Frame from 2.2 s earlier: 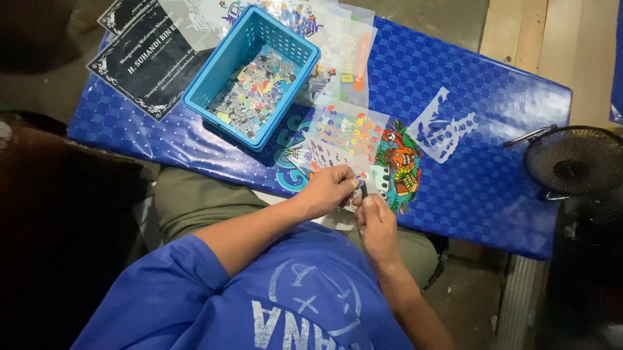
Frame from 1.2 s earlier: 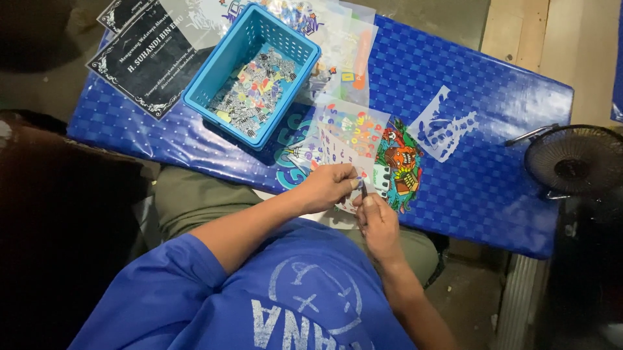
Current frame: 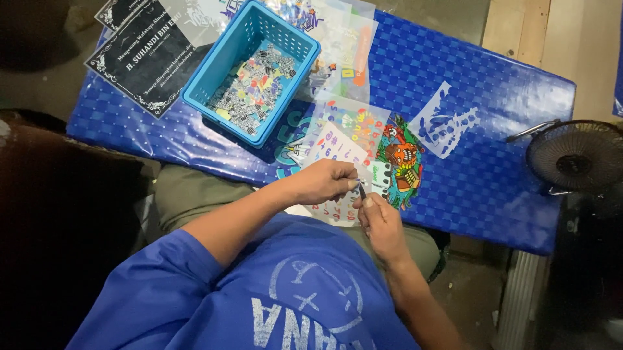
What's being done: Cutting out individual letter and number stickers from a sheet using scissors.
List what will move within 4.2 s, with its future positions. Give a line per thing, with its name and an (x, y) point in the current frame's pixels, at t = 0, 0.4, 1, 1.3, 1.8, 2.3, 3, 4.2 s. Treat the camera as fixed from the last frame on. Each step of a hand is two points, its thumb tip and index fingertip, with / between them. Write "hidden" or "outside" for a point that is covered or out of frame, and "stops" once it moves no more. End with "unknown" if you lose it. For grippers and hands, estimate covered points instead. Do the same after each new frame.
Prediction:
small red-handled scissors: (362, 192) (363, 193) (365, 189) (367, 183) (375, 161) (360, 177) (376, 180) hidden
tiny cut-out sticker: hidden hidden hidden hidden (371, 154) (336, 132) hidden hidden
left hand: (352, 185)/(349, 192) (352, 184)/(351, 191) (358, 184)/(360, 189) (360, 179)/(359, 186) (369, 156)/(370, 163) (333, 137)/(332, 140) (234, 104)/(234, 107) (314, 199)/(320, 171)
right hand: (368, 199)/(354, 208) (369, 199)/(355, 209) (369, 196)/(355, 205) (371, 188)/(357, 208) (378, 166)/(367, 182) (359, 180)/(354, 183) (374, 181)/(367, 181) (360, 206)/(359, 193)

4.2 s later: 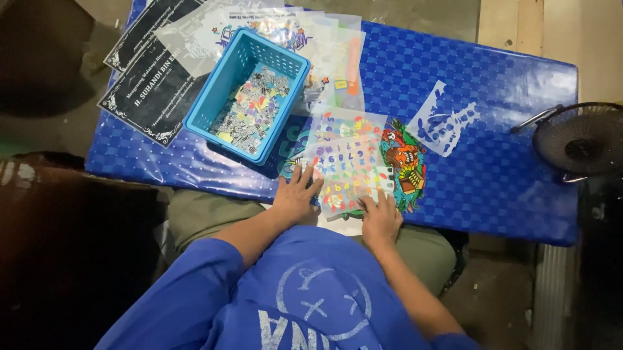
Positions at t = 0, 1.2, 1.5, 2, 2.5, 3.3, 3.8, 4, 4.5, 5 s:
small red-handled scissors: hidden (379, 198) (391, 198) (398, 208) (404, 193) (364, 240) (365, 238) (361, 226) (351, 223) (386, 229)
translucent alphabet and number sticker sheet: (349, 175) (363, 171) (367, 171) (368, 180) (370, 182) (353, 158) (352, 173) (355, 177) (350, 172) (343, 170)
left hand: (317, 208)/(321, 180) (331, 194)/(337, 189) (340, 203)/(346, 197) (329, 158)/(312, 137) (346, 171)/(339, 169) (338, 176)/(340, 177) (352, 187)/(353, 180) (343, 192)/(349, 182) (342, 200)/(349, 184) (331, 192)/(336, 177)
right hand: (365, 211)/(363, 199) (374, 195)/(379, 190) (375, 197)/(378, 198) (378, 202)/(381, 206) (399, 192)/(400, 183) (375, 231)/(349, 216) (372, 222)/(350, 218) (366, 222)/(346, 220) (355, 223)/(339, 222) (390, 214)/(379, 205)

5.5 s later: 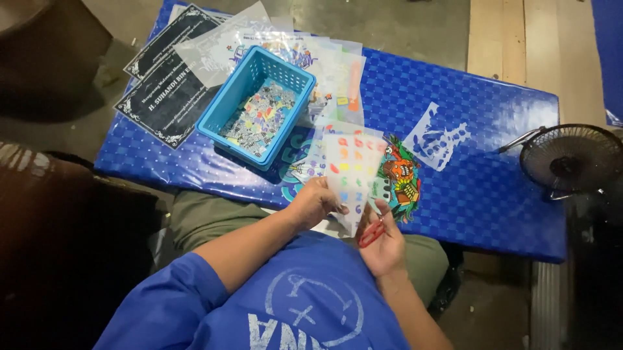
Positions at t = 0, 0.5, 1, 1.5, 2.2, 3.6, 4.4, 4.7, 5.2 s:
small red-handled scissors: (374, 228) (372, 230) (378, 226) (401, 223) (371, 216) (352, 211) (355, 202) (359, 197) (361, 196)
translucent alphabet and number sticker sheet: (352, 177) (327, 157) (343, 162) (385, 181) (369, 145) (360, 133) (348, 166) (358, 166) (357, 167)
left hand: (342, 209)/(351, 195) (334, 177)/(333, 164) (340, 199)/(338, 192) (352, 184)/(350, 182) (347, 177)/(348, 173) (344, 168)/(346, 176) (346, 176)/(350, 177) (349, 182)/(351, 182) (358, 181)/(355, 197)
right hand: (386, 211)/(379, 199) (378, 212)/(365, 206) (393, 209)/(387, 190) (406, 212)/(400, 195) (375, 204)/(354, 201) (360, 204)/(340, 205) (362, 203)/(344, 206) (364, 201)/(346, 211) (365, 200)/(348, 210)

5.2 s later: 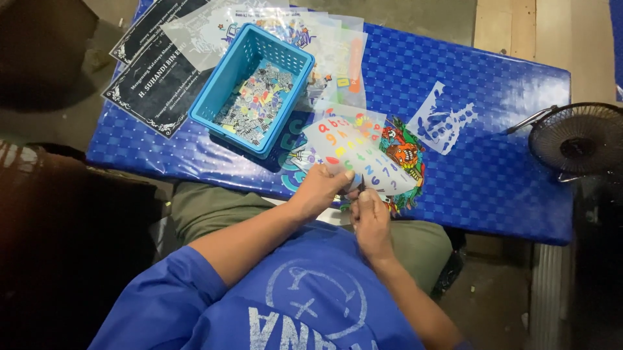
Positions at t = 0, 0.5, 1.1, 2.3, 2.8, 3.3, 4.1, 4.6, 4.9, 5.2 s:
translucent alphabet and number sticker sheet: (358, 157) (365, 155) (359, 160) (382, 166) (383, 168) (386, 169) (389, 172) (388, 174) (388, 170) (400, 163)
left hand: (360, 172)/(356, 188) (357, 173)/(359, 180) (356, 175)/(358, 180) (351, 181)/(349, 186) (351, 182)/(348, 188) (354, 182)/(349, 188) (358, 184)/(344, 194) (354, 183)/(345, 194) (358, 188)/(358, 184) (358, 195)/(346, 193)
right hand: (366, 191)/(349, 201) (366, 191)/(349, 201) (366, 192)/(350, 201) (365, 193)/(349, 205) (365, 194)/(349, 206) (367, 193)/(354, 212) (370, 192)/(359, 216) (369, 194)/(354, 207) (373, 196)/(359, 210) (376, 195)/(360, 208)

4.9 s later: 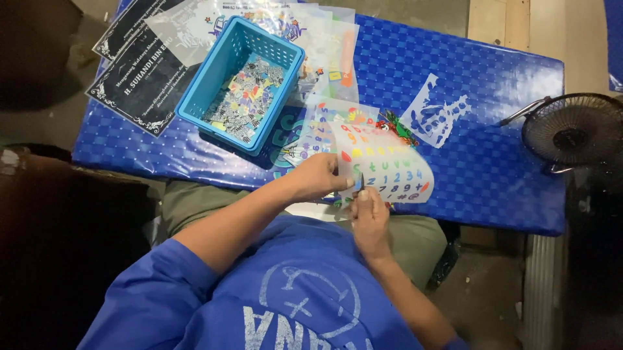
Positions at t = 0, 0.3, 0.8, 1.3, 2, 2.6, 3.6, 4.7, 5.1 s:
small red-handled scissors: (362, 184) (365, 184) (361, 183) (355, 187) (349, 192) (347, 192) (357, 185) (354, 188) (351, 191)
translucent alphabet and number sticker sheet: (382, 165) (394, 158) (377, 179) (389, 172) (377, 182) (369, 188) (379, 188) (370, 192) (362, 193)
left hand: (351, 185)/(351, 180) (352, 192)/(340, 189) (344, 182)/(339, 187) (337, 187)/(331, 193) (332, 187)/(332, 194) (332, 190)/(334, 191) (352, 184)/(349, 184) (343, 187)/(339, 190) (339, 186)/(336, 190)
right hand: (366, 192)/(352, 206) (369, 191)/(354, 205) (366, 191)/(350, 200) (360, 192)/(343, 203) (354, 197)/(338, 205) (352, 196)/(337, 206) (363, 191)/(349, 209) (360, 193)/(345, 203) (355, 196)/(340, 204)

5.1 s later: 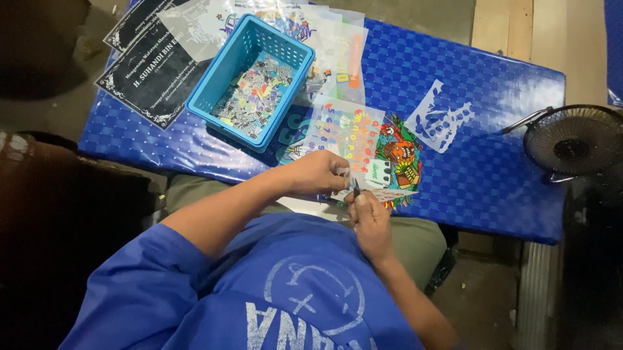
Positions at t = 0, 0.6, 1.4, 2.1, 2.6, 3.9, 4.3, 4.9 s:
small red-handled scissors: (356, 190) (356, 190) (363, 186) (361, 186) (359, 187) (366, 186) (371, 182) (365, 184)
translucent alphabet and number sticker sheet: (368, 192) (364, 193) (348, 177) (344, 168) (341, 168) (340, 167) (344, 164) (342, 161)
left hand: (345, 184)/(342, 188) (345, 185)/(348, 189) (324, 160)/(323, 161) (351, 177)/(352, 183) (352, 177)/(352, 183) (358, 180)/(356, 184) (360, 184)/(357, 186) (356, 176)/(358, 181)
right hand: (361, 195)/(345, 203) (361, 197)/(345, 205) (368, 191)/(351, 199) (367, 191)/(349, 199) (364, 194)/(349, 204) (372, 193)/(356, 201) stops

